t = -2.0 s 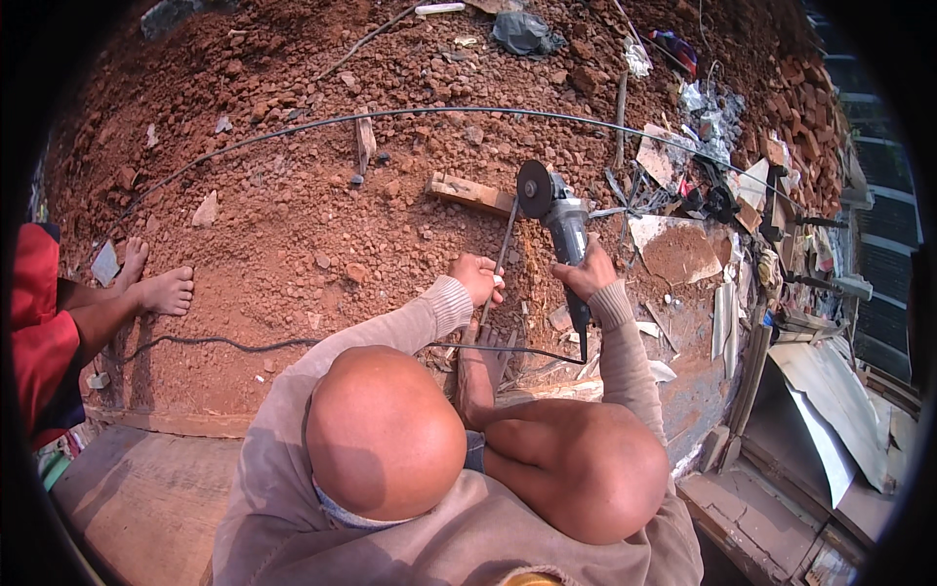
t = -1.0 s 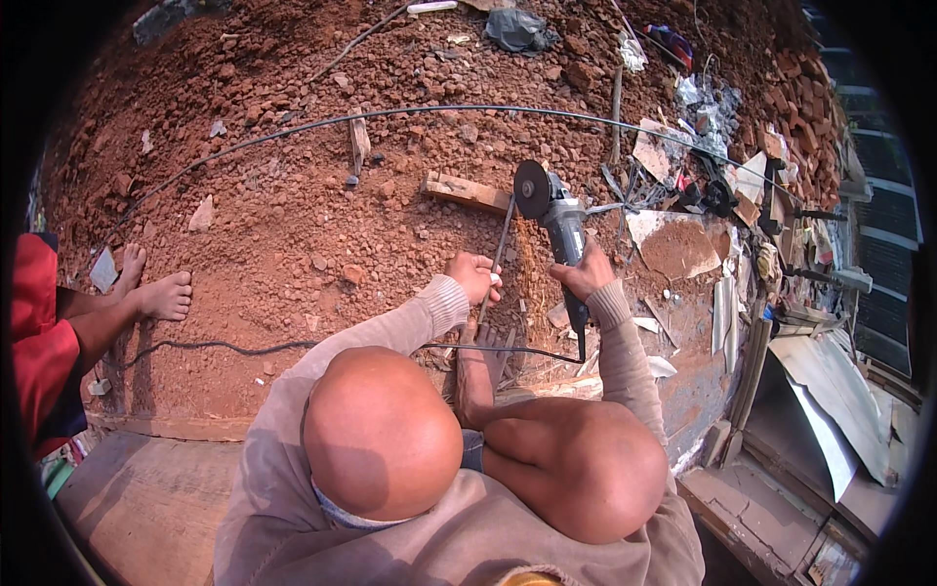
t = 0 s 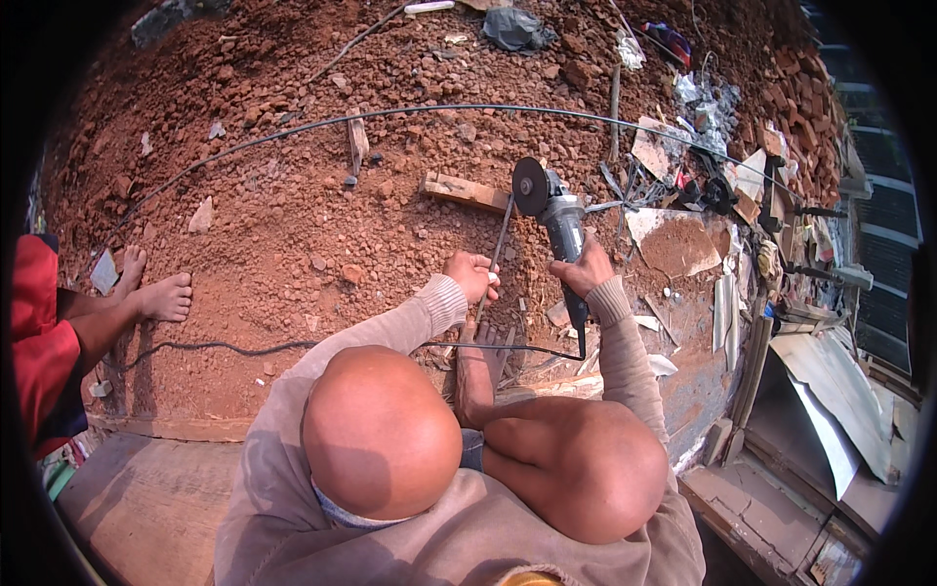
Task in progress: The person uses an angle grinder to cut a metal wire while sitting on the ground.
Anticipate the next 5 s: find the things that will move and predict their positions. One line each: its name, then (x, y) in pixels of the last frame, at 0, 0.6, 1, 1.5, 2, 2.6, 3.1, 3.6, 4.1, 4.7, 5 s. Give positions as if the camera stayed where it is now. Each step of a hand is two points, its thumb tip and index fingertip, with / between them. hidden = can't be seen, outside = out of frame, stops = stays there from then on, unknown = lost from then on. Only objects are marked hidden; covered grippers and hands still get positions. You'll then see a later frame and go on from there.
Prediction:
grey corded angle grinder: (561, 221) (560, 222) (560, 225) (561, 226) (562, 228) (561, 227) (560, 227) (560, 223) (591, 239) (556, 223) (553, 220)
short thin metal rod: (498, 248) (498, 248) (498, 249) (497, 249) (497, 248) (495, 250) (496, 250) (494, 250) (483, 238) stops
left hand: (492, 274)/(495, 272) (492, 274)/(494, 272) (492, 274)/(494, 272) (491, 275)/(494, 273) (491, 274)/(493, 273) (489, 273)/(493, 272) (488, 273)/(493, 274) (489, 275)/(491, 273) (479, 259)/(485, 257) (477, 259)/(473, 242) (482, 260)/(484, 253)
right hand: (554, 268)/(580, 242) (554, 269)/(579, 246) (553, 271)/(581, 247) (554, 270)/(581, 246) (554, 272)/(583, 250) (554, 274)/(583, 250) (551, 274)/(586, 246) (554, 272)/(581, 246) (574, 282)/(595, 259) (541, 263)/(570, 247) (538, 260)/(569, 243)

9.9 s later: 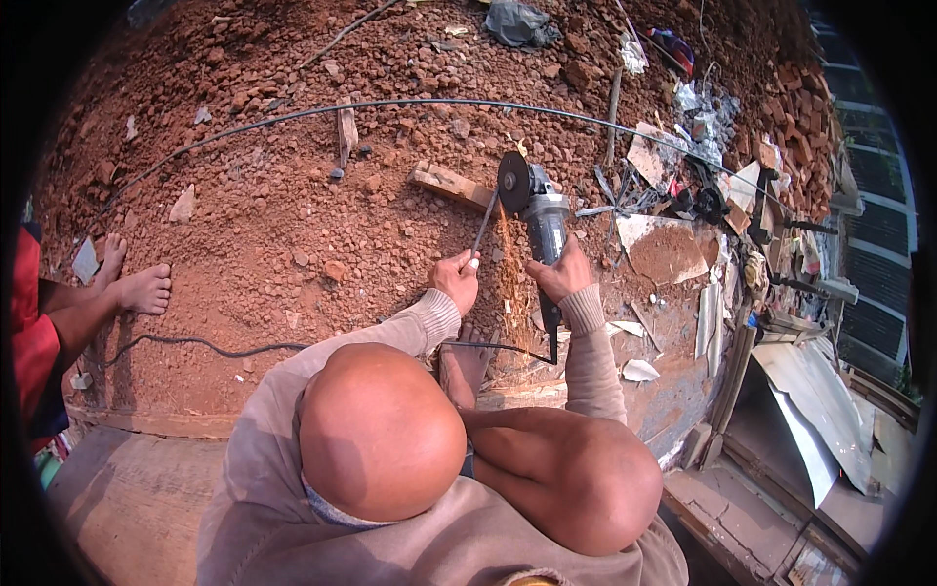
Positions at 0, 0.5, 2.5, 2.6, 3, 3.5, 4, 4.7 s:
short thin metal rod: (479, 237) (477, 236) (476, 228) stops
left hand: (472, 265)/(474, 259) (471, 259)/(477, 255) (477, 238)/(478, 236) (477, 238)/(478, 236) (474, 231)/(477, 234) stops
right hand: (529, 265)/(563, 244) (531, 264)/(556, 246) (531, 261)/(561, 240) (532, 261)/(561, 240) (534, 248)/(562, 221) (539, 250)/(566, 221) (541, 250)/(568, 216) (552, 256)/(577, 219)

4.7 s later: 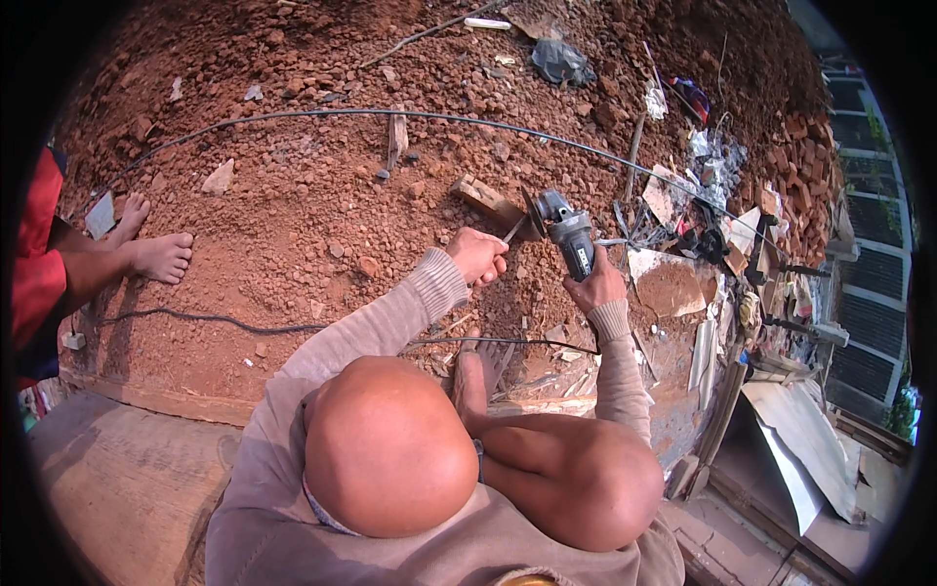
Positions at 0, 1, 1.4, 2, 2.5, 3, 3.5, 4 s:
grey corded angle grinder: (571, 236) (567, 249) (582, 242) (577, 236) (601, 272) (568, 259) (574, 256) (581, 262)
short thin metal rod: (508, 237) (491, 246) (485, 245) (480, 243) (478, 237) stops
left hand: (501, 245)/(507, 251) (484, 256)/(486, 253) (470, 261)/(477, 266) (460, 255)/(466, 263) (456, 248)/(460, 248) (446, 244)/(448, 238) (448, 241)/(450, 235) (450, 248)/(453, 236)
right hand: (572, 278)/(597, 247) (573, 288)/(597, 253) (597, 283)/(610, 249) (597, 272)/(604, 238) (582, 296)/(598, 294) (564, 301)/(591, 277) stops

